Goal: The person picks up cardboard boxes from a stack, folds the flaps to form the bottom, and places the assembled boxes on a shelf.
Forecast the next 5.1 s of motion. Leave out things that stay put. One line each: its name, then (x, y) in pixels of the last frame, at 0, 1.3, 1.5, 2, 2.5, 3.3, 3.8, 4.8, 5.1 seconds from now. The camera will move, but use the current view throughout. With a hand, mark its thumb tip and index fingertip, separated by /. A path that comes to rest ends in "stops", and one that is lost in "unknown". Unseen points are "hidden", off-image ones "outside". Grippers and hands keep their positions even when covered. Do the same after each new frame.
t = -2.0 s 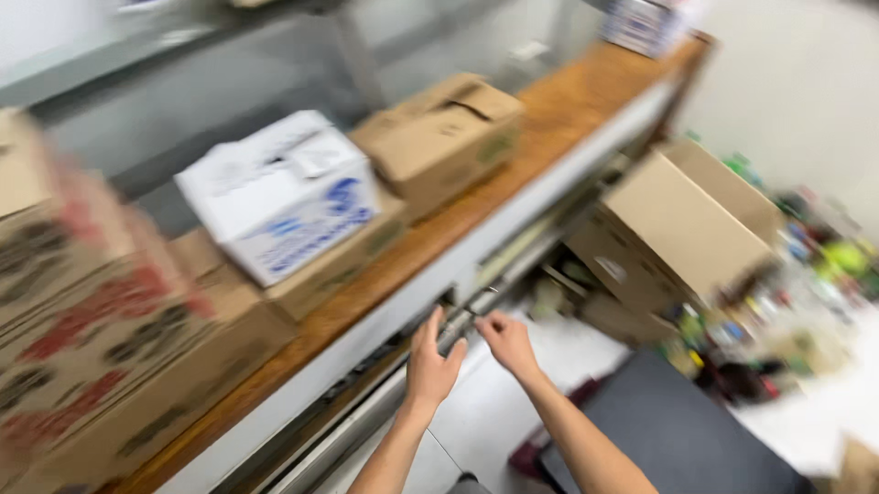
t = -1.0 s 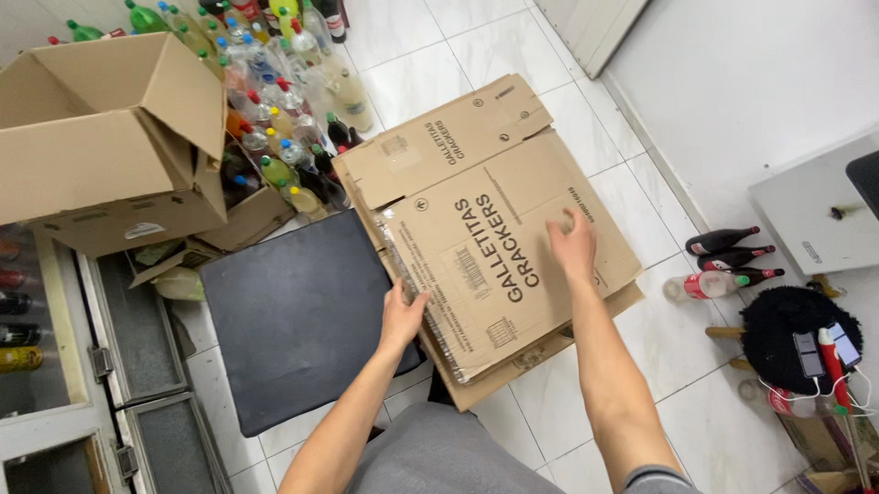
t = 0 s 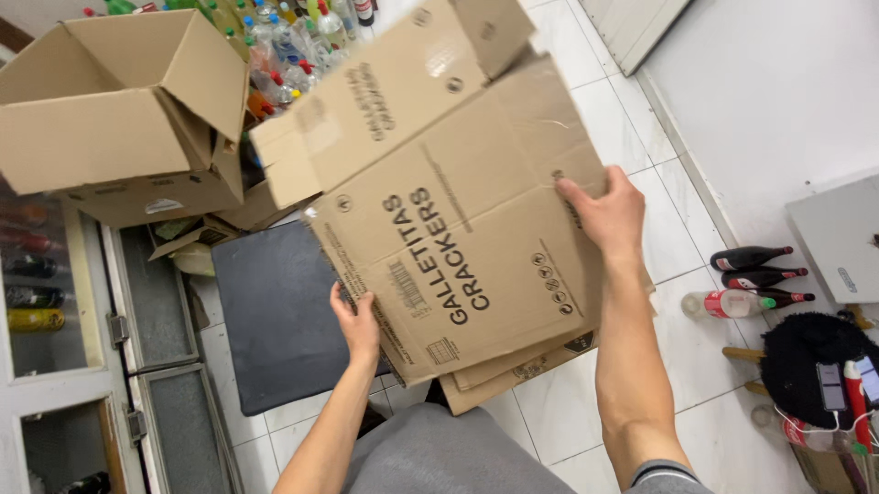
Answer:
Galletitas Crackers cardboard box: (433, 206) (171, 342) (195, 336) (218, 315) (218, 315) (192, 333) (190, 339) (211, 321) (209, 321)
left hand: (366, 294)/(337, 285) (155, 334)/(126, 328) (156, 339)/(129, 341) (188, 339)/(129, 281) (195, 335)/(126, 288) (66, 366)/(80, 337) (74, 369)/(63, 365) (162, 342)/(145, 306) (110, 336)/(86, 321)
right hand: (554, 186)/(594, 192) (198, 331)/(195, 279) (298, 273)/(321, 238) (354, 257)/(356, 250) (327, 283)/(298, 253) (200, 384)/(195, 322) (197, 396)/(181, 358) (181, 351)/(186, 321) (272, 253)/(296, 227)

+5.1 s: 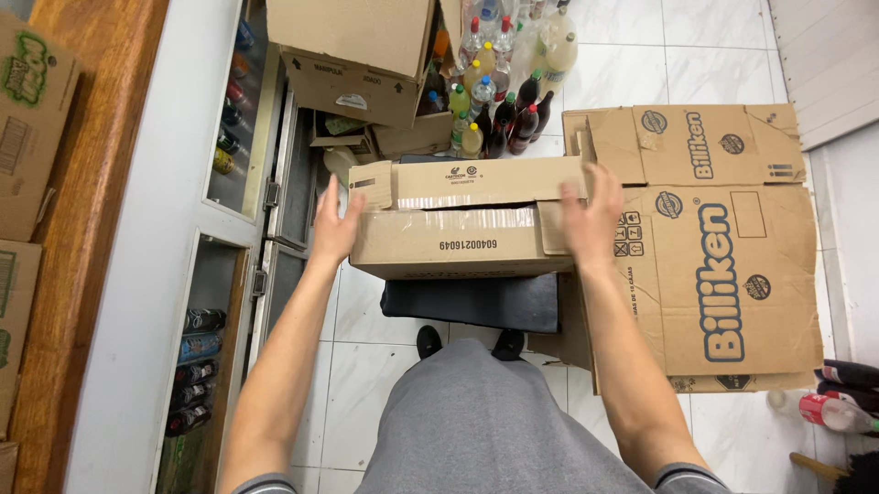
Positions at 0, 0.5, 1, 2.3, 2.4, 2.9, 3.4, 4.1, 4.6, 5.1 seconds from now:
Galletitas Crackers cardboard box: (464, 217) (472, 210) (486, 148) (499, 210) (501, 209) (487, 205) (487, 207) (482, 212) (490, 218) (497, 222)
left hand: (362, 195)/(334, 173) (351, 185)/(346, 170) (377, 208)/(349, 170) (455, 192)/(443, 174) (455, 197)/(444, 162) (451, 231)/(446, 142) (450, 233)/(447, 147) (410, 183)/(394, 143) (364, 200)/(380, 158) (392, 204)/(371, 201)
right hand: (560, 180)/(580, 166) (580, 199)/(592, 181) (591, 212)/(603, 187) (621, 237)/(628, 217) (622, 240)/(627, 224) (582, 262)/(580, 228) (572, 224)/(567, 145) (565, 214)/(551, 179) (455, 256)/(467, 202) (447, 279)/(438, 231)

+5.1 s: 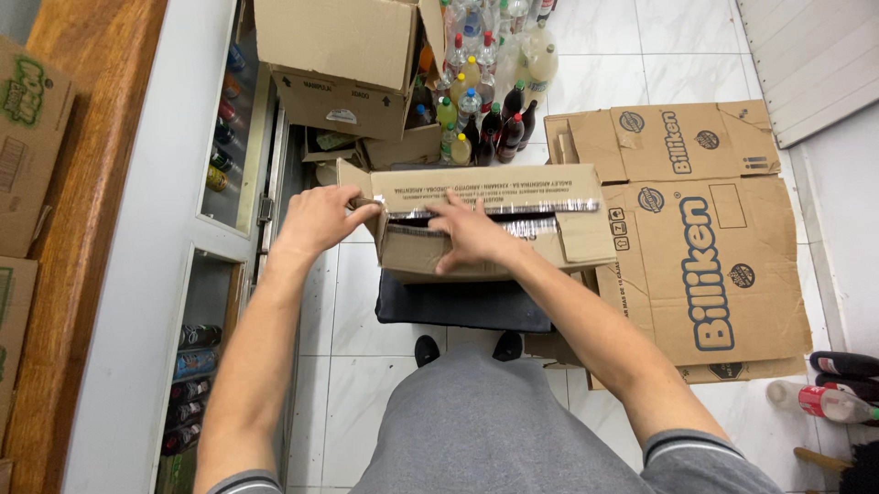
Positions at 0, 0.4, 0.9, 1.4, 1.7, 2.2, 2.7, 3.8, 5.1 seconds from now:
Galletitas Crackers cardboard box: (483, 222) (493, 229) (487, 222) (488, 221) (484, 222) (487, 222) (488, 223) (490, 224) (296, 248)
left hand: (380, 208)/(359, 207) (434, 221)/(424, 171) (435, 223)/(419, 186) (422, 208)/(380, 172) (410, 200)/(362, 184) (400, 200)/(390, 198) (397, 200)/(387, 195) (396, 221)/(376, 214) (266, 321)/(254, 329)
right hand: (437, 279)/(426, 234) (435, 288)/(431, 239) (424, 251)/(434, 212) (477, 213)/(490, 200) (585, 187)/(611, 185) (581, 192)/(582, 217) (581, 191)/(584, 218) (572, 182)/(569, 196) (317, 180)/(321, 168)

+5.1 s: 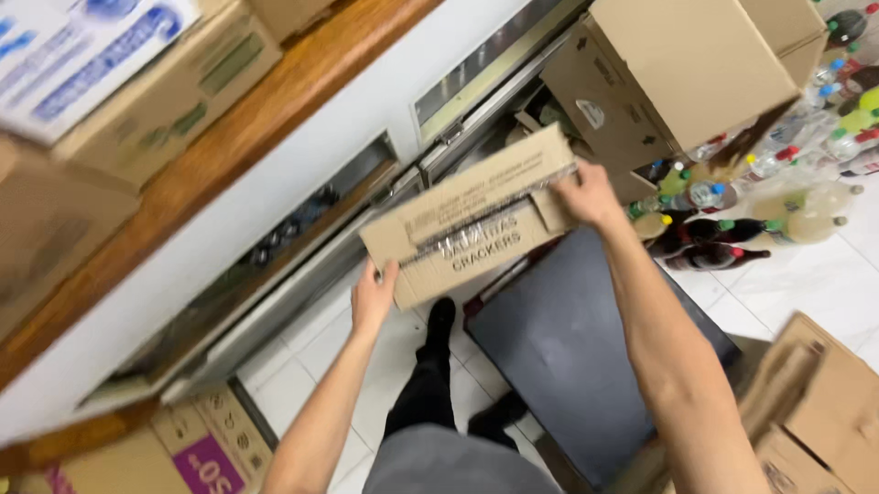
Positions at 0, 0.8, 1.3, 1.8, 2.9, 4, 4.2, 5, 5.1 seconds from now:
Galletitas Crackers cardboard box: (471, 220) (451, 193) (454, 194) (458, 207) stops
Billiken cardboard box: (827, 425) (827, 425) (827, 425) (827, 425) (827, 425) outside outside (774, 442) (768, 438)
left hand: (396, 260)/(378, 249) (412, 240)/(398, 246) (419, 237)/(394, 240) (419, 262)/(400, 264) (676, 447)/(672, 421) (671, 433)/(645, 413) (655, 416)/(619, 391) (728, 351)/(762, 333) (726, 350)/(748, 329)
right hand: (547, 180)/(557, 168) (486, 190)/(499, 169) (480, 209)/(491, 188) (471, 241)/(471, 238) outside outside outside (807, 468)/(847, 433) (807, 474)/(846, 445)

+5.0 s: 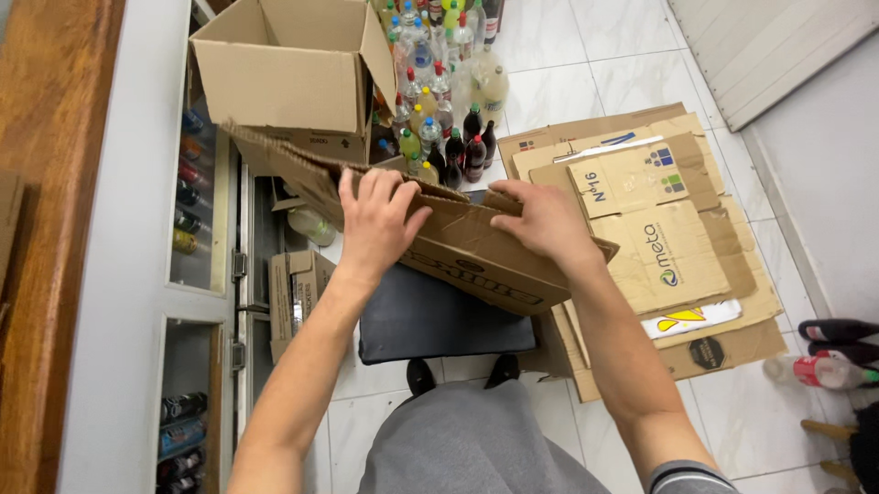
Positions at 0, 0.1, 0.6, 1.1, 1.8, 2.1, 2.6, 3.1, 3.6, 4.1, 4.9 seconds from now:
Billiken cardboard box: (446, 233) (439, 235) (435, 215) (425, 212) (412, 217) (403, 225) (403, 231) (414, 230) (416, 229) (424, 226) (441, 218)
left hand: (427, 212)/(415, 189) (425, 213)/(412, 193) (403, 220)/(375, 178) (406, 215)/(370, 160) (281, 210)/(290, 185) (296, 244)/(294, 211) (352, 254)/(324, 222) (360, 238)/(336, 210) (371, 242)/(349, 216) (317, 188)/(360, 196) (373, 234)/(315, 190)
right hand: (496, 222)/(490, 187) (492, 226)/(495, 193) (572, 203)/(591, 217) (523, 212)/(523, 204) (392, 268)/(382, 212) (388, 288)/(378, 227) (391, 306)/(387, 271) (396, 309)/(393, 272) (396, 313)/(388, 281) (391, 280)/(378, 225) (534, 180)/(576, 165)

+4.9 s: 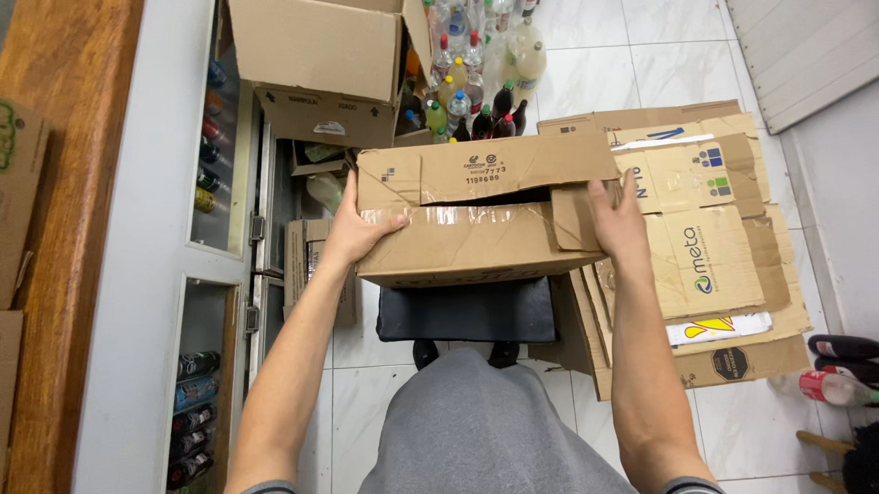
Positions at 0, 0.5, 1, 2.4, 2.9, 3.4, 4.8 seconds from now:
Billiken cardboard box: (481, 209) (487, 201) (479, 186) (470, 215) (476, 231) (468, 243) (481, 238)
left hand: (412, 220)/(352, 167) (325, 185)/(358, 166) (392, 241)/(366, 208) (425, 246)/(414, 169) (405, 234)/(380, 188) (360, 260)/(361, 206) (418, 242)/(415, 214)
right hand: (586, 179)/(629, 166) (669, 191)/(622, 185) (550, 254)/(585, 222) (595, 241)/(592, 245) (543, 254)/(533, 238) (521, 226)/(500, 172) (437, 293)/(437, 255)

